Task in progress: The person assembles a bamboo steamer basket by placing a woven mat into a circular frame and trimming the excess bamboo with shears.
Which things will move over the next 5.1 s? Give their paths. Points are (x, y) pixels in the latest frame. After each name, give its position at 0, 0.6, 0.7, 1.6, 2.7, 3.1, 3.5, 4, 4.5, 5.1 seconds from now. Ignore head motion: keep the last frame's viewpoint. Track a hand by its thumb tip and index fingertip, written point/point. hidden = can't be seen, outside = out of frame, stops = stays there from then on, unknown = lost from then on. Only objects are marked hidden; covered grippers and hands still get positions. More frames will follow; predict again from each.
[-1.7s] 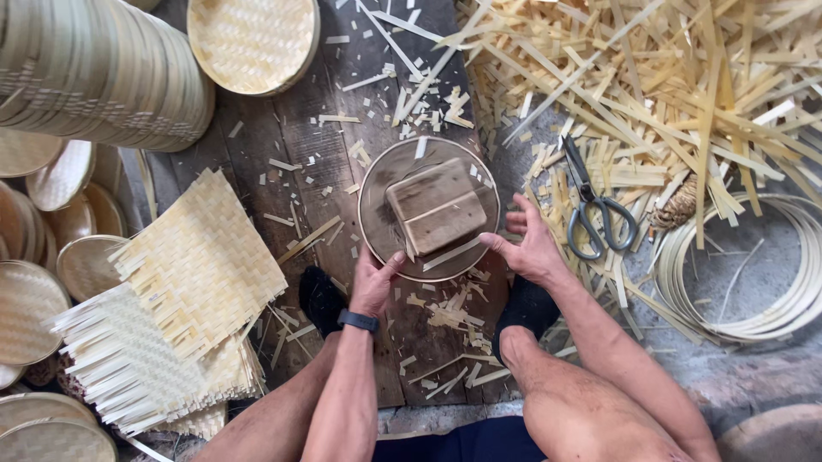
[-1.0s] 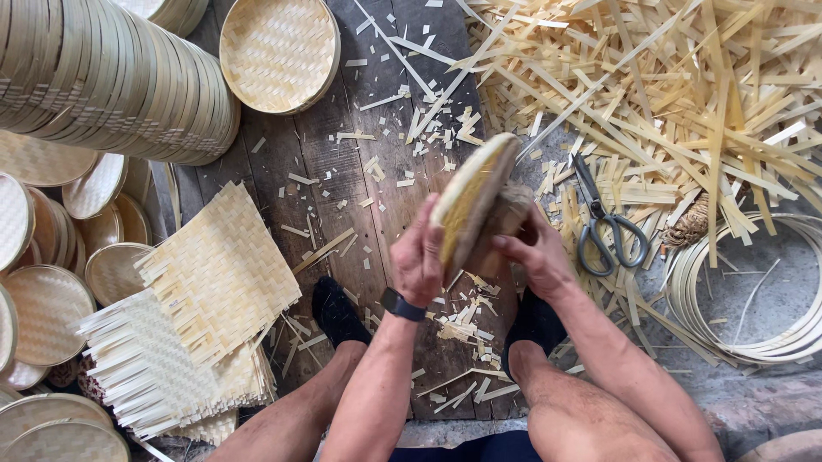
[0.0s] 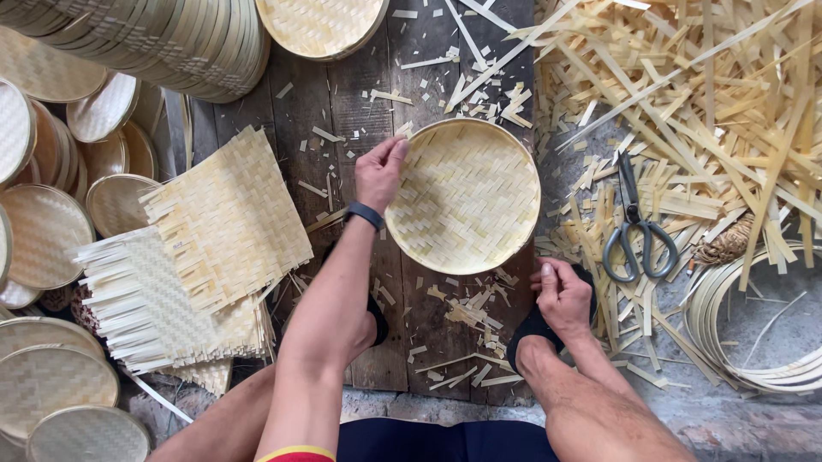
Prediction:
round woven bamboo tray: (461, 195) (475, 146) (443, 108) outside outside stops
round wooden mold with block base: (492, 213) (472, 211) (472, 211) (472, 211) (472, 211) (472, 211) hidden hidden hidden hidden
square yellow woven bamboo mat: (231, 221) (231, 221) (231, 221) (231, 221) (235, 241) (394, 167) (474, 198) (474, 193) (477, 193) (478, 185)
left hand: (404, 144)/(396, 134) (440, 223)/(459, 209) (412, 182)/(428, 172) (331, 65)/(342, 46) (226, 252)/(221, 245) (341, 242)/(360, 230) (446, 256)/(432, 221) (408, 207)/(390, 193) (463, 269)/(459, 276) (464, 272)/(460, 274)
right hand: (541, 266)/(536, 258) (539, 265)/(534, 261) (538, 266)/(535, 261) (530, 281)/(529, 272) (533, 267)/(533, 259) (547, 247)/(533, 244) (541, 214)/(544, 209) (544, 209)/(547, 204) (544, 212)/(550, 207) (566, 210)/(581, 198)

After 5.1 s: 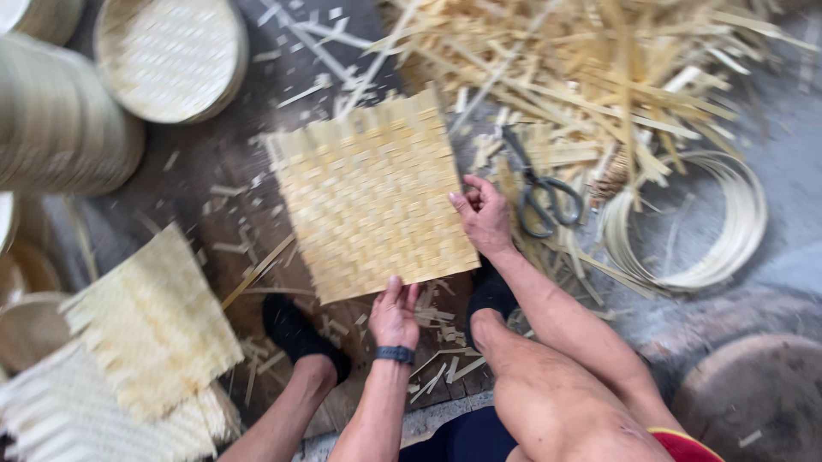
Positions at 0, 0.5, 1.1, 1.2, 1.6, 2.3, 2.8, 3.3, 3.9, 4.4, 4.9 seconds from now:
thin bamboo hoop: hidden (692, 219) (806, 161) (609, 171) (459, 369) (426, 363) (364, 230) (358, 212) (367, 233) (380, 279) (361, 251)
left hand: (392, 280)/(391, 284) (411, 282)/(417, 285) (431, 256)/(446, 239) (384, 205)/(414, 187) (340, 272)/(376, 275) (304, 237)/(346, 282) (226, 226)/(256, 229) (240, 214)/(255, 225) (254, 215)/(269, 236) (281, 222)/(292, 252) (242, 217)/(272, 236)
right hand: (458, 194)/(468, 180) (626, 237)/(635, 236) (628, 271)/(636, 276) (541, 316)/(546, 306) (358, 329)/(355, 307) (339, 290)/(332, 278) (460, 134)/(436, 152) (436, 168)/(422, 176) (446, 150)/(431, 176) (422, 184)/(450, 216) (437, 163)/(439, 210)

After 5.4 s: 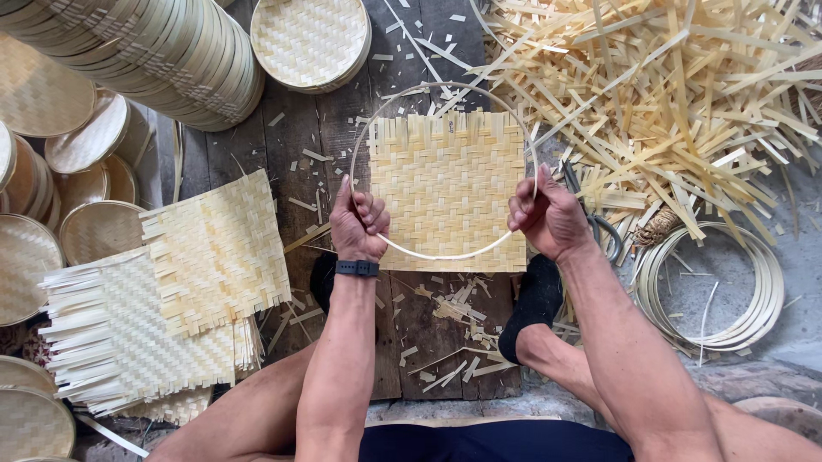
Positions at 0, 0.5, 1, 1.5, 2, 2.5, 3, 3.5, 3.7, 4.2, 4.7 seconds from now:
thin bamboo hoop: (443, 171) (441, 178) (449, 194) (448, 198) (447, 195) (445, 199) (447, 203) (448, 200) (447, 203) (452, 201) (452, 194)
left hand: (341, 178)/(357, 202) (346, 182)/(362, 186) (385, 201)/(384, 188) (384, 204)/(377, 192) (385, 201)/(375, 192) (383, 206)/(378, 200) (384, 211)/(379, 207) (385, 198)/(377, 189) (423, 165)/(417, 147) (444, 144)/(443, 136) (441, 137)/(443, 136)
right hand: (547, 163)/(526, 193) (517, 177)/(514, 163) (509, 193)/(515, 185) (508, 196)/(513, 190) (509, 195)/(514, 189) (506, 199)/(514, 192) (508, 202)/(515, 196) (444, 249)/(460, 273) (444, 261)/(445, 264) (444, 260)/(444, 270) (419, 263)/(425, 214)

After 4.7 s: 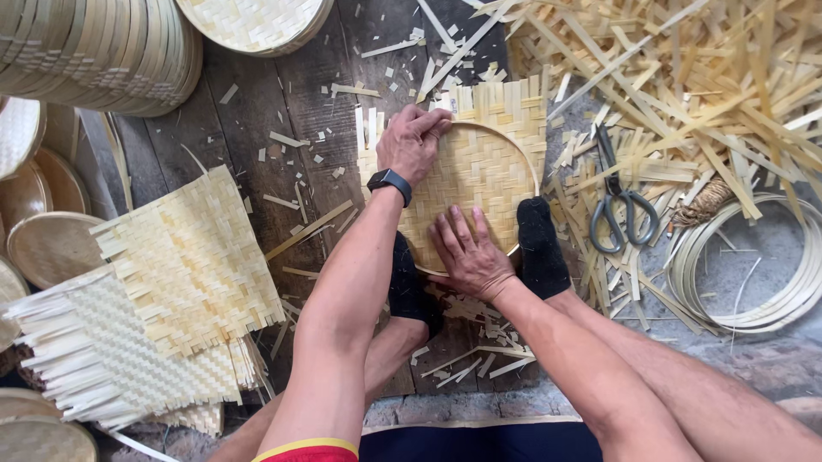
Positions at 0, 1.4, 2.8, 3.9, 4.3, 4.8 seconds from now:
round wooden mold with block base: hidden hidden hidden hidden (464, 207) (483, 204)
square yellow woven bamboo mat: (462, 184) (449, 211) (449, 211) (453, 182) (464, 193) (476, 202)
thin bamboo hoop: (465, 198) (456, 209) (447, 214) (459, 213) hidden hidden
left hand: (447, 124)/(450, 120) (449, 125)/(441, 140) (345, 174)/(359, 171) (324, 193)/(356, 188) (427, 204)/(382, 168) (495, 258)/(495, 175)
right hand: (429, 278)/(433, 223) (505, 121)/(505, 147) (465, 135)/(465, 130) (595, 170)/(568, 178) (555, 194)/(557, 183) (594, 202)/(593, 195)

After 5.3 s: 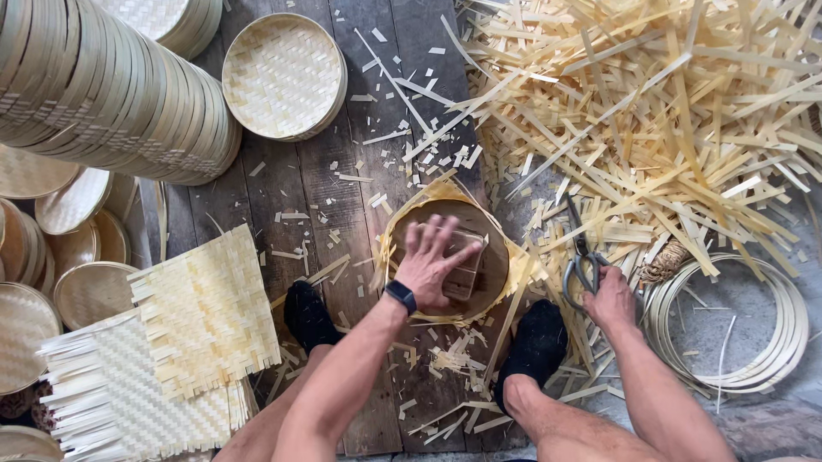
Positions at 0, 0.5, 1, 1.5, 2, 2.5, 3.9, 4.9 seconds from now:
square yellow woven bamboo mat: (452, 255) (464, 253) (462, 251) (457, 259) (455, 260) (452, 264) (440, 267) (439, 262)
dark metal shears: (582, 253) (563, 262) (544, 233) (529, 231) (528, 231) (521, 230) (504, 231) (506, 231)
left hand: (460, 302)/(465, 231) (482, 292)/(471, 219) (481, 292)/(471, 219) (467, 302)/(481, 231) (493, 277)/(445, 219) (484, 290)/(460, 223) (480, 297)/(462, 235) (478, 276)/(433, 231)
right hand: (587, 296)/(607, 271) (556, 277)/(586, 260) (543, 243)/(569, 230) (545, 238)/(562, 226) (543, 245)/(564, 226) (538, 243)/(554, 228) (527, 238)/(543, 233) (519, 243)/(538, 228)

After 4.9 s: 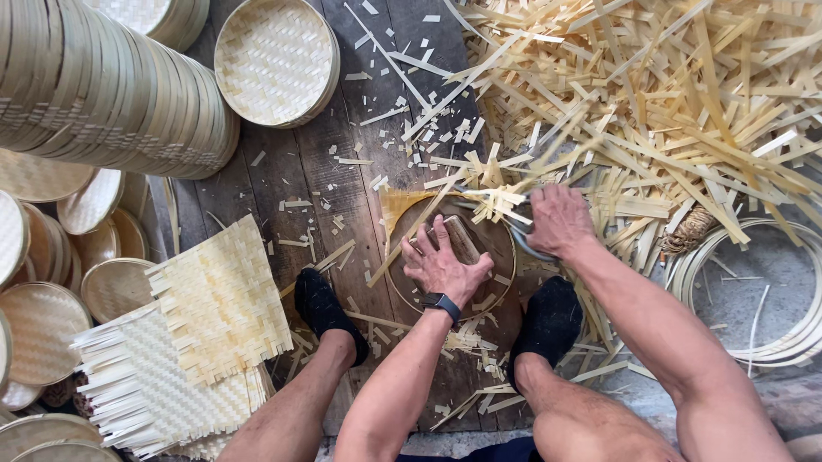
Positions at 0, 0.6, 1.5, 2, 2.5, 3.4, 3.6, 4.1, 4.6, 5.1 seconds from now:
round wooden mold with block base: (451, 253) (452, 258) (452, 259) (452, 264) (451, 268) (458, 273) (458, 273) (458, 273) (460, 251) (458, 246)
thin bamboo hoop: (451, 255) (451, 260) (452, 260) (452, 264) (451, 267) (461, 272) (460, 271) (458, 273) (462, 251) (458, 246)
dark metal shears: (516, 214) (532, 218) (532, 219) (521, 218) (598, 188) (611, 194) stops
left hand: (486, 262)/(438, 218) (478, 293)/(474, 230) (483, 291)/(450, 217) (474, 306)/(465, 224) (465, 315)/(476, 235) (479, 209)/(472, 204) (430, 204)/(424, 205) (402, 250)/(395, 249) (423, 285)/(429, 287) (441, 294)/(444, 295)
right hand: (531, 226)/(551, 210) (551, 217)/(565, 213) (561, 225)/(563, 218) (536, 231)/(558, 209) (589, 181)/(596, 194) (513, 251)/(522, 255) (515, 262)/(526, 261) (513, 266)/(518, 265) (512, 272)/(511, 282) (509, 272)/(509, 272)

